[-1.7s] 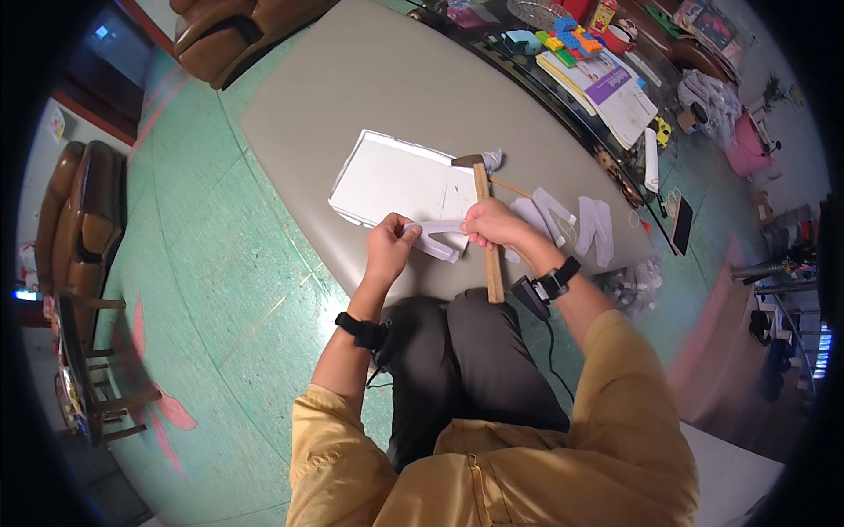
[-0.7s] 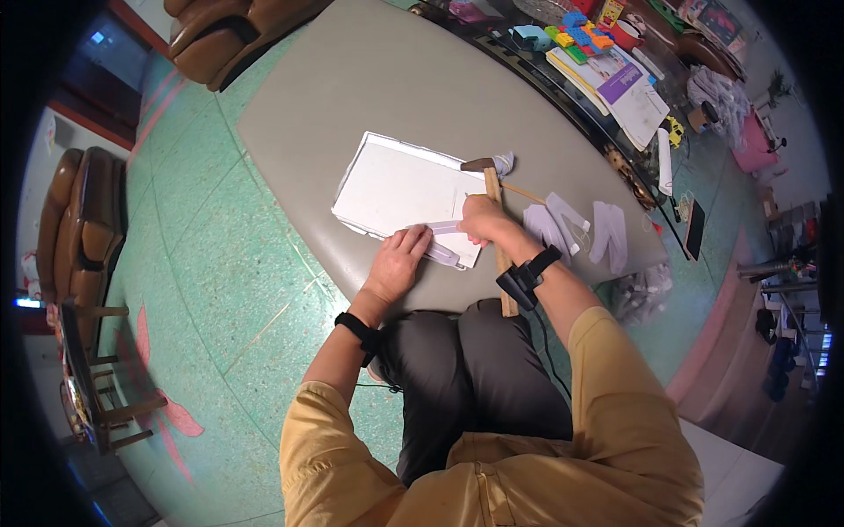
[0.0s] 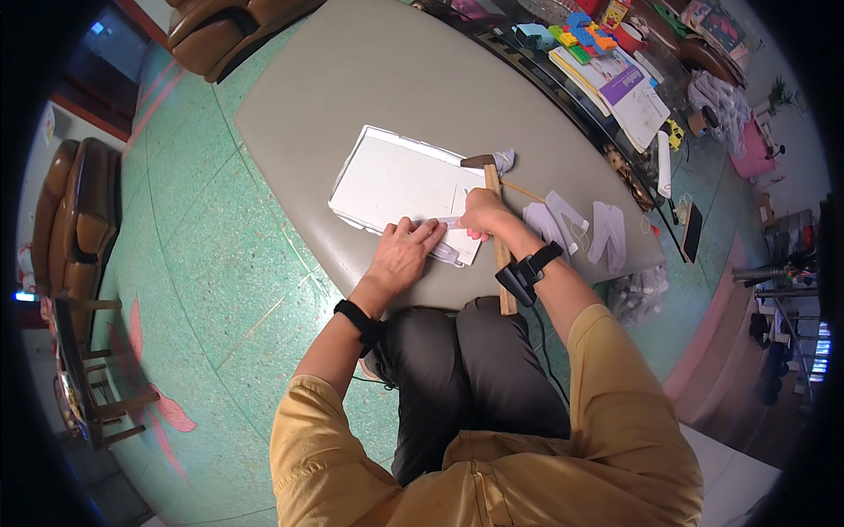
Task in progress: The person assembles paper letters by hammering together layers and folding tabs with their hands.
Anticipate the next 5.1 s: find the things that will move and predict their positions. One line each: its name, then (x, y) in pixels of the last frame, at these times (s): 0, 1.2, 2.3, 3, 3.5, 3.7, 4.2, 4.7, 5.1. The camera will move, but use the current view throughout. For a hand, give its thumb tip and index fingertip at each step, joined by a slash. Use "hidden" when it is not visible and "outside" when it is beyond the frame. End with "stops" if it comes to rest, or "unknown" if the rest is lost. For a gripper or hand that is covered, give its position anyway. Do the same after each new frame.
wooden-handled hammer with cloth-wrapped head: (498, 224) (510, 232) (500, 255) (500, 259) (491, 249) (491, 253) (488, 243) (477, 248) (499, 235)
left hand: (421, 252)/(442, 225) (428, 254)/(445, 223) (426, 258)/(438, 225) (423, 257)/(434, 223) (423, 256)/(433, 225) (421, 256)/(429, 223) (411, 261)/(418, 231) stops
right hand: (459, 224)/(469, 226) (507, 242)/(516, 253) (498, 266)/(511, 283) (496, 270)/(508, 281) (491, 267)/(503, 277) (492, 263)/(506, 272) (483, 259)/(496, 271) (473, 258)/(488, 265) (492, 248)/(504, 266)

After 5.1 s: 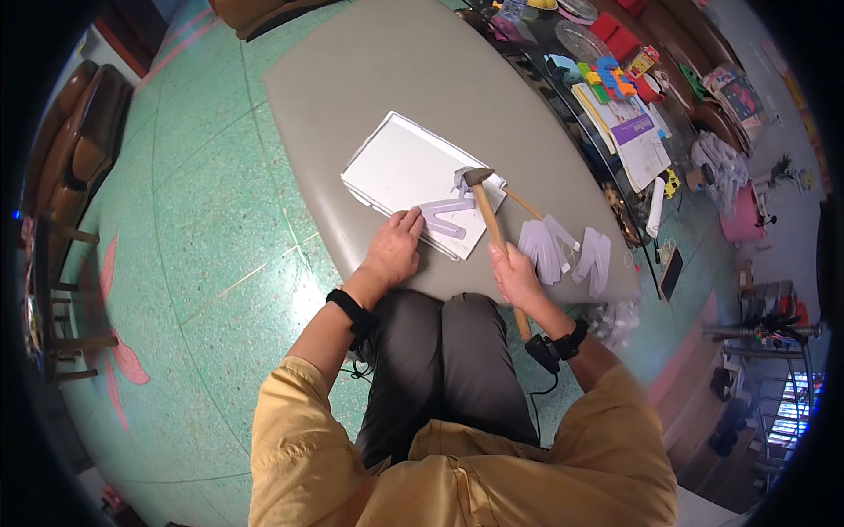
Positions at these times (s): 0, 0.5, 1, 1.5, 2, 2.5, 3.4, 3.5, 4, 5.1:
wooden-handled hammer with cloth-wrapped head: (496, 237) (491, 241) (483, 260) (478, 234) (482, 239) (478, 248) (478, 249) (484, 251) (500, 254) (493, 229)
left hand: (410, 252)/(418, 217) (414, 247)/(420, 215) (412, 251)/(420, 216) (413, 250)/(420, 218) (407, 251)/(420, 217) (407, 253)/(421, 218) (406, 253)/(421, 219) (404, 255)/(419, 221) (405, 254)/(419, 222) (424, 216)/(420, 204)
right hand: (487, 248)/(494, 268) (485, 248)/(495, 262) (480, 266)/(489, 276) (470, 250)/(480, 268) (478, 250)/(490, 267) (473, 248)/(486, 261) (474, 248)/(488, 262) (480, 262)/(494, 274) (496, 270)/(507, 284) (490, 241)/(498, 252)

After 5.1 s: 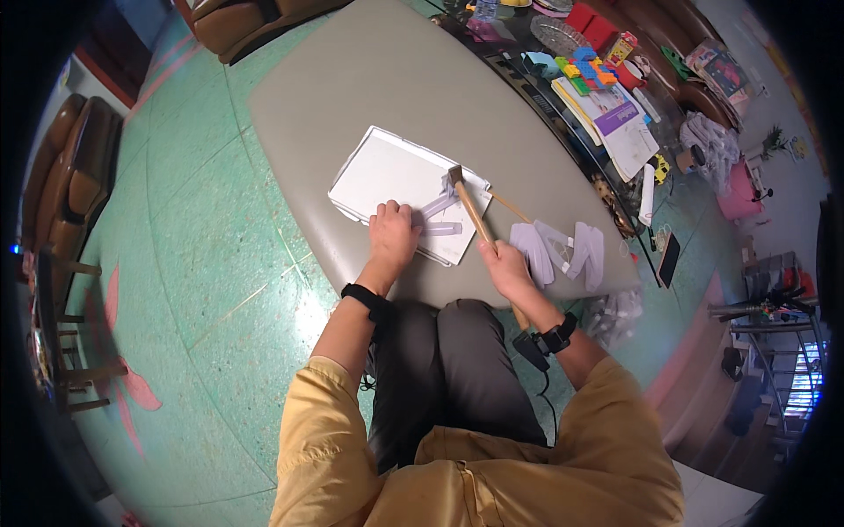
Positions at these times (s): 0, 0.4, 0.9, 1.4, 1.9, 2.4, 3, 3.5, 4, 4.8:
lavender V-shaped piece: (431, 219) (429, 234) (452, 268) (454, 279) (459, 265) (464, 269) (467, 290) (455, 326) (441, 306) (440, 303)
left hand: (414, 226)/(409, 215) (414, 222)/(416, 216) (447, 262)/(451, 261) (454, 276)/(454, 276) (458, 296)/(452, 290) (468, 298)/(460, 293) (457, 306)/(449, 297) (459, 329)/(461, 329) (451, 306)/(451, 308) (451, 299)/(455, 304)
right hand: (481, 245)/(491, 255) (479, 240)/(487, 226) (477, 269)/(475, 272) (478, 289)/(477, 293) (475, 295)/(468, 297) (480, 302)/(484, 297) (482, 305)/(481, 306) (473, 332)/(472, 338) (476, 331)/(470, 330) (474, 319)/(474, 329)

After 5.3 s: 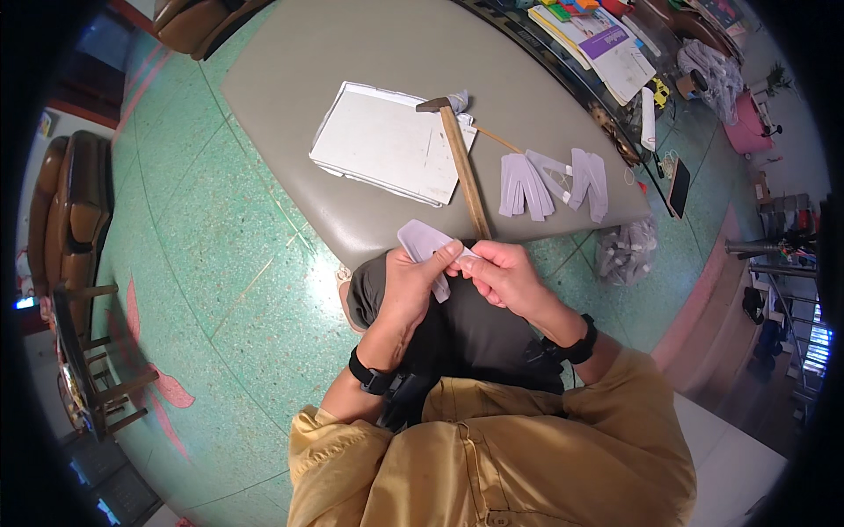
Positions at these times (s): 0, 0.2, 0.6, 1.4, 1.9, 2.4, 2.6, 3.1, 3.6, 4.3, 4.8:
wooden-handled hammer with cloth-wrapped head: (462, 161) (462, 161) (462, 161) (462, 161) (462, 161) (462, 161) (462, 161) (462, 161) (462, 160) (458, 162) (447, 180)
lavender V-shaped piece: (426, 245) (426, 249) (444, 258) (441, 237) (443, 251) (425, 240) (420, 239) (427, 236) (410, 158) stops
left hand: (452, 241)/(455, 246) (443, 238)/(448, 245) (438, 246)/(454, 257) (440, 248)/(447, 255) (446, 256)/(452, 254) (434, 239)/(440, 244) (425, 237)/(432, 242) (415, 222)/(423, 221) (388, 169)/(383, 159) (389, 192)/(397, 166) (390, 192)/(399, 169)
right hand: (468, 260)/(467, 275) (470, 264)/(468, 279) (483, 267)/(483, 280) (466, 272)/(464, 277) (484, 257)/(480, 263) (467, 261)/(467, 268) (461, 262)/(462, 269) (471, 258)/(467, 266) (473, 210)/(484, 195) (478, 205)/(488, 224) (467, 211)/(483, 223)

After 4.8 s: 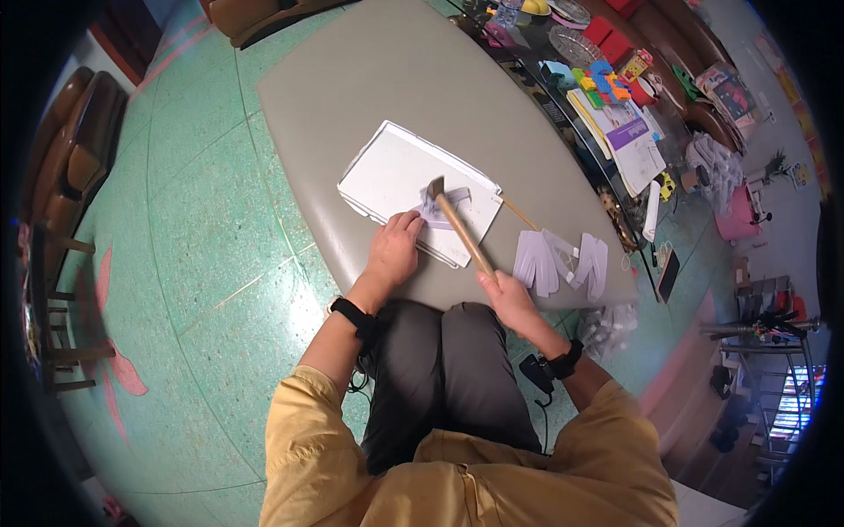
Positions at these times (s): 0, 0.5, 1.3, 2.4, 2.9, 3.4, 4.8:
wooden-handled hammer with cloth-wrapped head: (468, 242) (484, 237) (476, 238) (489, 213) (481, 214) stops
lavender V-shaped piece: (438, 212) (436, 214) (436, 211) (435, 206) (431, 220) (520, 297) (529, 268)
left hand: (409, 241)/(421, 221) (407, 247)/(423, 222) (404, 248)/(418, 219) (408, 213)/(403, 205) (424, 206)/(426, 191) (522, 275)/(521, 263) (522, 246)/(527, 254)
right hand: (481, 276)/(491, 289) (493, 268)/(501, 286) (484, 278)/(493, 291) (485, 251)/(495, 252) (549, 255)/(549, 247) (539, 313)/(535, 308) (543, 285)/(540, 283)

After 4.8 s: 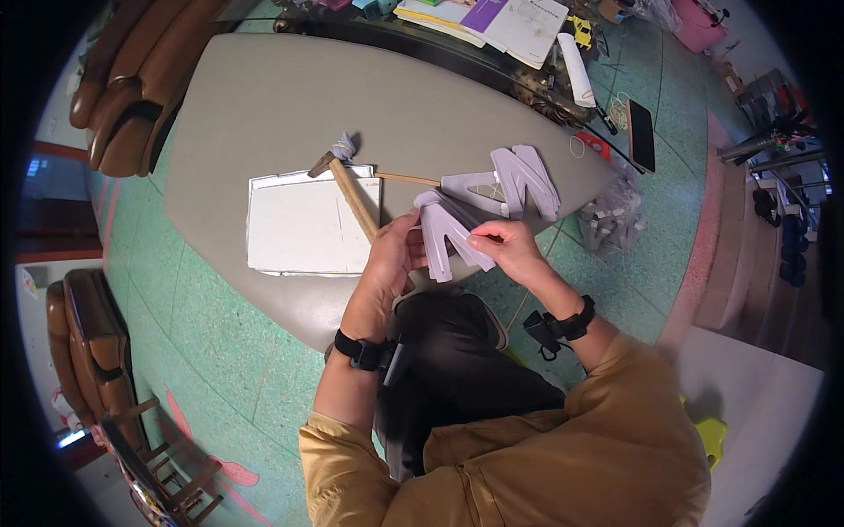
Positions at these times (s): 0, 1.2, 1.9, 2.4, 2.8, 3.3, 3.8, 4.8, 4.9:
wooden-handled hammer with cloth-wrapped head: (360, 211) (360, 211) (360, 211) (360, 211) (360, 211) (360, 211) (360, 211) (388, 228) (386, 229)
lavender V-shaped piece: (444, 233) (358, 251) (376, 237) (363, 238) (396, 222) hidden hidden (435, 218) (435, 218)
lavender V-shaped stack with white tag: (471, 188) (462, 182) (464, 169) stops
lavender V-shaped piece: hidden hidden hidden (465, 175) (510, 164) (458, 205) (367, 256) (334, 230) (334, 231)
left hand: (419, 218)/(432, 221) (330, 234)/(345, 236) (348, 225)/(363, 226) (335, 227)/(352, 225) (367, 210)/(379, 210) (400, 200)/(382, 196) (340, 251)/(344, 252) (329, 252)/(323, 233) (329, 252)/(323, 233)
right hand: (470, 241)/(470, 239) (492, 199)/(492, 199) (478, 187)/(490, 184) (486, 193)/(488, 190) (526, 176)/(527, 175) (483, 216)/(484, 212) (393, 243)/(396, 237) (393, 244)/(412, 258) (393, 245)/(412, 260)

